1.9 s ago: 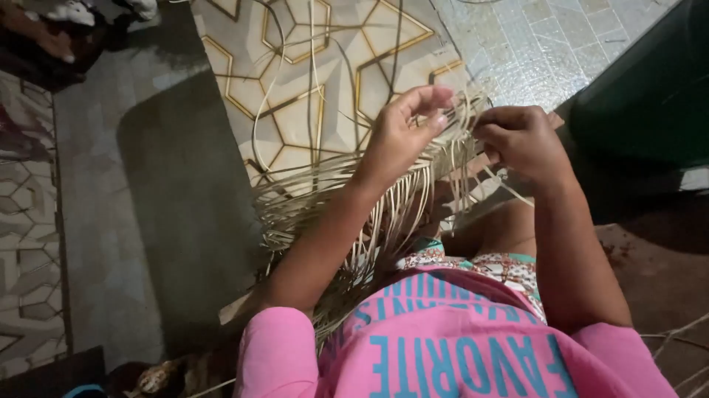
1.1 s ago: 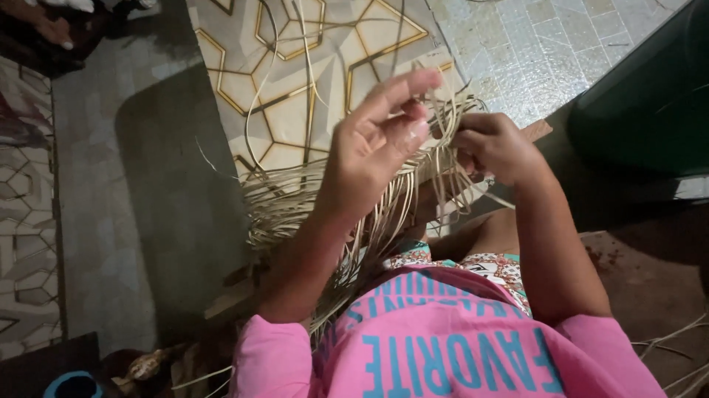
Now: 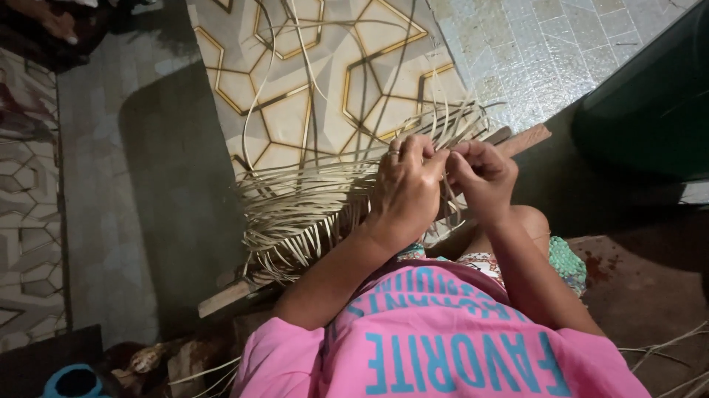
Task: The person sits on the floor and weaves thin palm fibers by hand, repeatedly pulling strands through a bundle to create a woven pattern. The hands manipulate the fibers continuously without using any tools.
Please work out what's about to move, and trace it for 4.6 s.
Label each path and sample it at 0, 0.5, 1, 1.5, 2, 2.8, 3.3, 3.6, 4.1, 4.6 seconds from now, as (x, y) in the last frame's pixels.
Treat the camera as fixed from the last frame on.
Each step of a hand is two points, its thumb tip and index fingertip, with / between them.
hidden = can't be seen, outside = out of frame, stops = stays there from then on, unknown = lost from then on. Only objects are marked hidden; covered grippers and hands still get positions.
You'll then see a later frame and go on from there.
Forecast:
woven palm fiber bundle: (343, 199) (338, 199) (339, 209) (323, 189) (365, 200) (376, 208) (373, 203) (370, 206) (371, 212) (363, 203)
left hand: (431, 167)/(443, 156) (460, 160)/(458, 148) (93, 76)/(65, 60) (435, 154)/(432, 146) (387, 111)/(403, 107) (428, 151)/(424, 152) (418, 147)/(421, 156) (425, 158)/(420, 160) (427, 157)/(426, 157) (408, 148)/(426, 145)
right hand: (450, 153)/(454, 149) (454, 157)/(456, 163) (451, 155)/(453, 156) (449, 154)/(453, 153) (452, 157)/(449, 151) (460, 141)/(452, 148) (503, 114)/(511, 99) (449, 179)/(450, 172) (439, 139)/(445, 145) (462, 137)/(460, 150)

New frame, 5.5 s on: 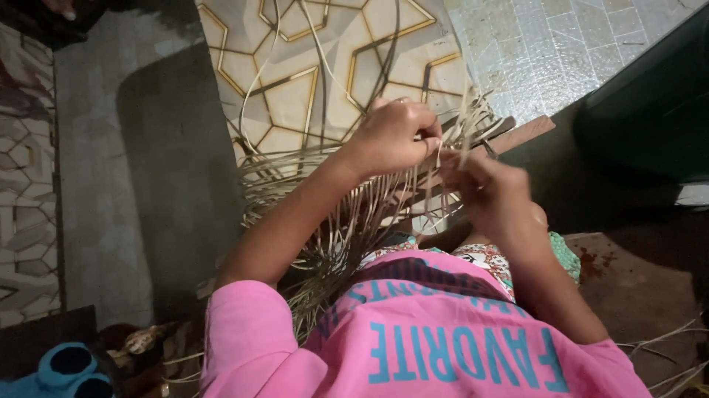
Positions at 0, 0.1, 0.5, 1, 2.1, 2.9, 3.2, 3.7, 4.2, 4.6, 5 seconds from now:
woven palm fiber bundle: (371, 199) (372, 200) (370, 198) (334, 177) (380, 202) (336, 177) (335, 174) (337, 181) (338, 178) (333, 175) (380, 209)
left hand: (438, 145)/(433, 144) (442, 146)/(434, 146) (439, 141)/(434, 138) (435, 145)/(430, 146) (447, 145)/(443, 144) (448, 145)/(438, 145) (442, 144)/(440, 144) (443, 143)/(446, 149) (448, 149)/(450, 145) (446, 140)/(451, 145) (457, 144)/(448, 150)
right hand: (447, 175)/(447, 180) (438, 176)/(433, 178) (452, 163)/(456, 166) (498, 132)/(499, 129) (439, 171)/(439, 170) (473, 139)/(477, 135) (446, 178)/(455, 163) (481, 140)/(481, 141) (473, 130)/(478, 134) (457, 182)/(478, 164) (450, 172)/(463, 168)

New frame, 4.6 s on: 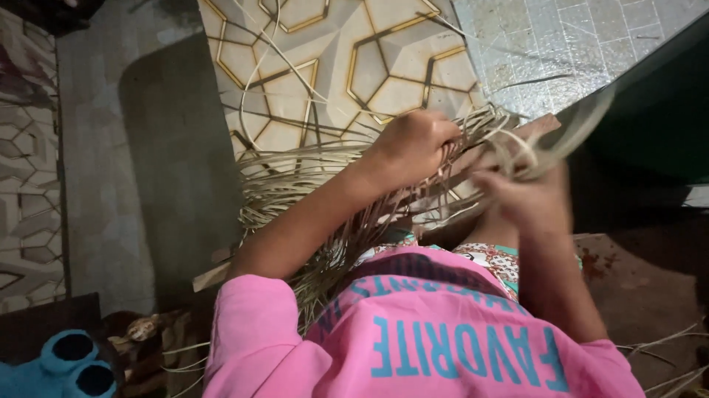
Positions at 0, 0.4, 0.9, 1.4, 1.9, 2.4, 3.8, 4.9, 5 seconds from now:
woven palm fiber bundle: (332, 171) (380, 206) (343, 174) (343, 166) (387, 200) (372, 183) (375, 184) (365, 189) (363, 188)
left hand: (449, 138)/(454, 143) (460, 142)/(451, 148) (455, 147)/(456, 145) (470, 150)/(449, 144) (482, 121)/(472, 122) unknown
right hand: (458, 182)/(481, 164) (453, 170)/(467, 167) (538, 139)/(533, 134) (621, 187)/(627, 207) (475, 193)/(473, 179) (550, 303)/(512, 288) (463, 155)/(468, 150) (470, 142)/(474, 152) (469, 142)/(472, 151)

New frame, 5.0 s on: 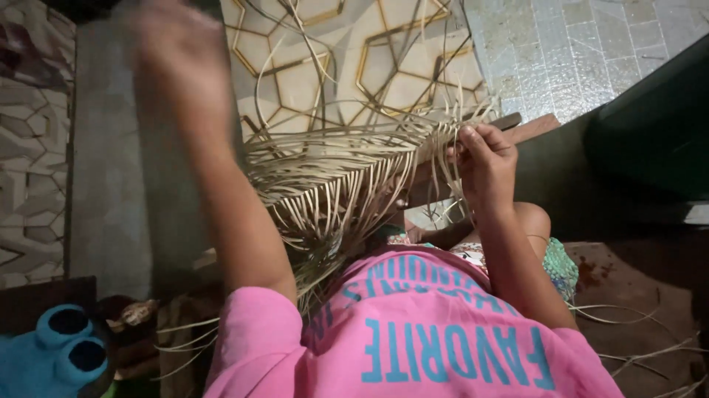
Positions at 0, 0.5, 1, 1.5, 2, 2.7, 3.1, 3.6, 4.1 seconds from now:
woven palm fiber bundle: (360, 171) (334, 160) (355, 175) (330, 152) (364, 175) (369, 194) (374, 202) (375, 202) (374, 189)
left hand: (195, 36)/(208, 33) (459, 121)/(455, 126) unknown
right hand: (464, 132)/(466, 141) (466, 135)/(468, 140) (463, 135)/(469, 140) (460, 133)/(466, 139) (488, 120)/(485, 129) (457, 141)/(453, 147) (465, 127)/(462, 131) (449, 127)/(453, 122) (449, 131)/(448, 122)

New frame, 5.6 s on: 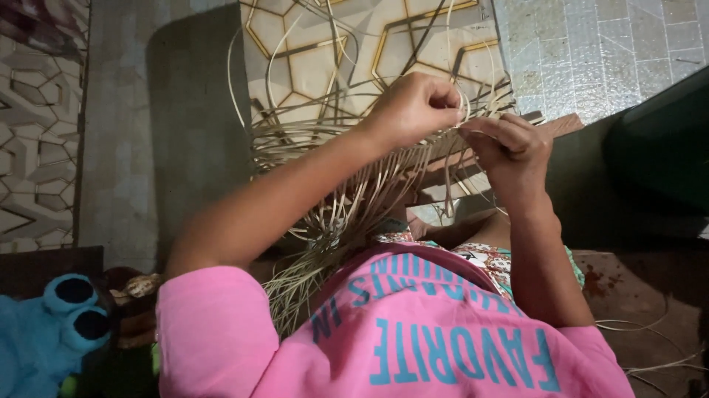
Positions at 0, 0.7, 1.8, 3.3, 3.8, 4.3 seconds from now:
woven palm fiber bundle: (377, 177) (335, 148) (326, 151) (384, 194) (383, 189) (389, 188)
left hand: (458, 120)/(458, 121) (452, 132)/(449, 130) (458, 130)/(457, 126) (459, 135)/(457, 129) (455, 131)/(454, 124) (459, 123)/(464, 120)
right hand: (466, 128)/(465, 120) (462, 129)/(461, 118) (521, 172)/(535, 173) (459, 156)/(469, 142) (463, 141)/(466, 130) (461, 148)/(464, 128)

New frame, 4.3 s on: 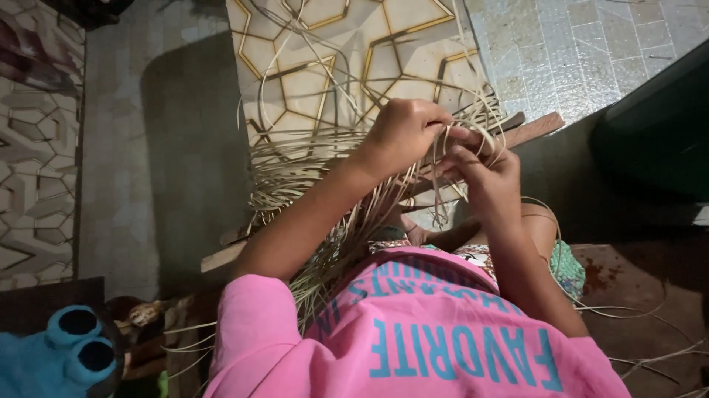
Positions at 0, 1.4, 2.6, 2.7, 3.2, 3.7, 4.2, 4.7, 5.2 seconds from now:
woven palm fiber bundle: (385, 193) (342, 165) (386, 189) (387, 188) (342, 160) (381, 200) (385, 195) (387, 199) (387, 193)
left hand: (447, 127)/(451, 124) (458, 136)/(454, 133) (463, 135)/(458, 137) (461, 136)/(456, 136) (460, 132)/(452, 131) (456, 132)/(453, 136) (455, 131)/(457, 134) stops
right hand: (450, 150)/(452, 131) (489, 140)/(498, 140) (463, 167)/(462, 162) (467, 166)/(464, 164) (493, 135)/(488, 141) (463, 166)/(466, 156) (464, 157)/(471, 157) (521, 126)/(530, 126) (478, 159)/(481, 159)

